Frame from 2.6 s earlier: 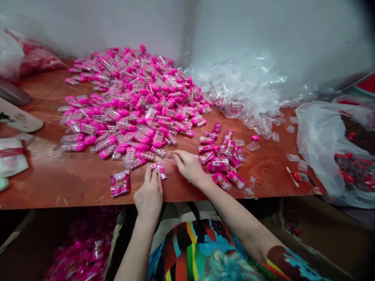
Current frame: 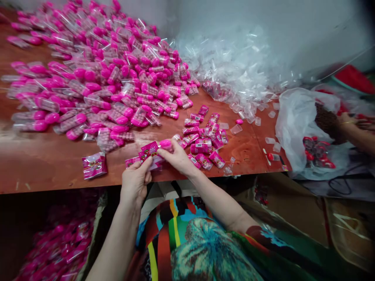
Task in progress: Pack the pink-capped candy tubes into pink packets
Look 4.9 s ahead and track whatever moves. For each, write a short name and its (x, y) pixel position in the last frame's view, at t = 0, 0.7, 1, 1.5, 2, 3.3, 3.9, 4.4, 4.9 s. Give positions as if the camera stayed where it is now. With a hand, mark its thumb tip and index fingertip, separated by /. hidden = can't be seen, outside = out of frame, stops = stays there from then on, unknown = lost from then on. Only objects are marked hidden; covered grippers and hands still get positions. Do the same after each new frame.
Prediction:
pink-capped candy tube: (166, 146) (170, 154) (173, 154) (177, 155) (172, 165) (174, 167) (173, 168) stops
pink printed packet: (149, 150) (156, 154) (158, 158) (162, 163) (161, 162) (159, 162) stops
left hand: (155, 158)/(149, 165) (165, 159)/(159, 166) (168, 163)/(162, 173) (164, 162)/(159, 171) (163, 160)/(159, 173) (160, 162)/(153, 171) (160, 162)/(161, 173) (164, 164)/(163, 181) (169, 164)/(167, 179)
right hand: (159, 149)/(161, 144) (161, 160)/(166, 152) (165, 160)/(170, 154) (173, 156)/(175, 155) (172, 165)/(171, 163) (178, 166)/(172, 160) (169, 176)/(172, 160) (167, 180)/(168, 162) (170, 175)/(170, 159)

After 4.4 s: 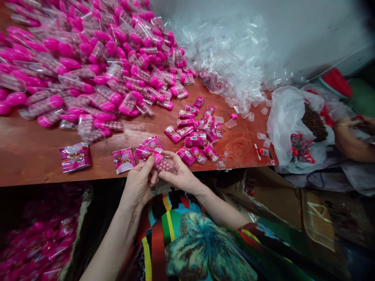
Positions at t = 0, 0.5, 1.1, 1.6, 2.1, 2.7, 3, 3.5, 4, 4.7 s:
pink-capped candy tube: (163, 163) (163, 161) (160, 160) (160, 163) (159, 165) (172, 143) (172, 133) hidden hidden hidden
pink printed packet: (146, 155) (149, 154) (155, 157) (158, 163) (158, 165) (172, 143) (171, 135) stops
pink printed packet: (152, 144) (152, 144) (152, 144) (152, 144) (152, 144) (152, 144) (150, 146) (147, 150) (149, 154) (130, 175)
left hand: (157, 156)/(155, 174) (162, 157)/(160, 172) (168, 164)/(166, 176) (164, 161)/(163, 163) (167, 164)/(156, 155) (157, 161)/(151, 152) (157, 159)/(151, 154) (154, 159)/(150, 155) (154, 161)/(152, 154) (147, 159)/(150, 166)
right hand: (159, 173)/(161, 154) (163, 168)/(163, 152) (166, 166)/(163, 152) (167, 177)/(161, 158) (170, 173)/(163, 163) (181, 151)/(179, 147) (157, 146)/(156, 139) (159, 148)/(158, 151) (155, 154)/(157, 156) (146, 164)/(153, 157)

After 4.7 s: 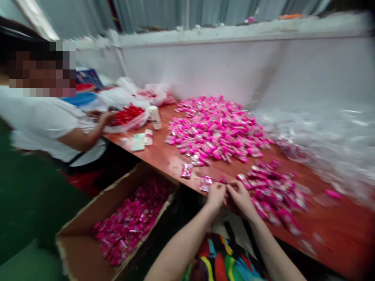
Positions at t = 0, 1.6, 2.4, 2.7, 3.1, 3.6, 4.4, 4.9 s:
pink printed packet: (223, 182) (234, 167) (225, 168) (221, 167) (206, 166) (211, 170) (227, 175) (232, 176)
pink-capped candy tube: hidden hidden hidden hidden (208, 158) (222, 169) (240, 186) (238, 189)
left hand: (227, 183)/(227, 189) (220, 170)/(219, 165) (227, 173)/(224, 178) (224, 171)/(219, 177) (208, 166)/(202, 171) (209, 170)/(206, 171) (226, 177)/(225, 179) (238, 181)/(235, 189)
right hand: (227, 185)/(230, 184) (236, 170)/(236, 179) (227, 174)/(226, 180) (220, 174)/(221, 181) (209, 160)/(209, 160) (224, 168)/(221, 170) (238, 191)/(240, 182) (235, 194)/(235, 184)

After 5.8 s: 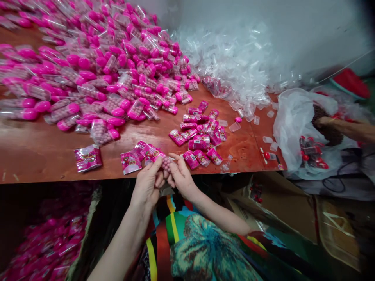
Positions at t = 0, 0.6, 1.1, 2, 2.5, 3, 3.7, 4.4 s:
pink printed packet: hidden hidden hidden (156, 170) (141, 165) (103, 164) (121, 155) (143, 156)
pink-capped candy tube: hidden hidden hidden hidden hidden hidden (140, 145) (163, 167)

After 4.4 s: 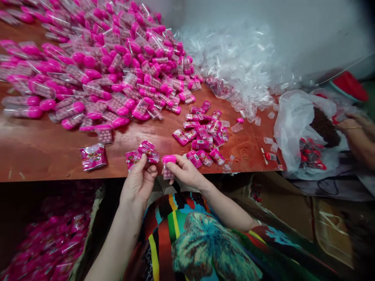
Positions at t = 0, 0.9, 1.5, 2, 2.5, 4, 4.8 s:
pink printed packet: (149, 155) (155, 160) (155, 152) (155, 157) (161, 158) hidden hidden
pink-capped candy tube: (169, 166) (169, 170) (166, 161) (165, 165) (163, 160) hidden hidden
pink printed packet: (147, 146) (147, 146) (147, 146) (147, 146) (147, 146) (129, 158) (118, 168)
left hand: (150, 154)/(148, 157) (167, 161)/(164, 167) (164, 160)/(167, 168) (166, 161)/(167, 171) (173, 166)/(172, 177) (130, 161)/(137, 170) (130, 169)/(122, 184)
right hand: (167, 162)/(164, 163) (164, 166)/(164, 171) (169, 166)/(167, 157) (166, 170)/(164, 156) (169, 160)/(164, 160) (134, 169)/(130, 167) (129, 140)/(131, 131)

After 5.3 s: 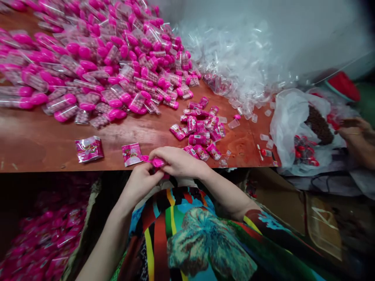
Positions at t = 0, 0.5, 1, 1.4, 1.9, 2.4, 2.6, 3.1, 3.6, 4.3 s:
pink printed packet: (135, 164) (159, 168) (156, 162) (159, 161) (157, 157) (140, 146) (150, 143) (160, 153) (158, 159) (162, 157)
pink-capped candy tube: (158, 163) (169, 161) (169, 153) (170, 153) (171, 160) (165, 171) (156, 175) (154, 183) (157, 188) (162, 186)
right hand: (161, 163)/(151, 160) (163, 167)/(164, 159) (161, 158)/(164, 151) (162, 156)/(166, 149) (168, 156)/(161, 152) (164, 154)/(152, 163) (160, 161)/(151, 170) (158, 171)/(154, 173) (154, 175)/(154, 176) (163, 171)/(162, 179)

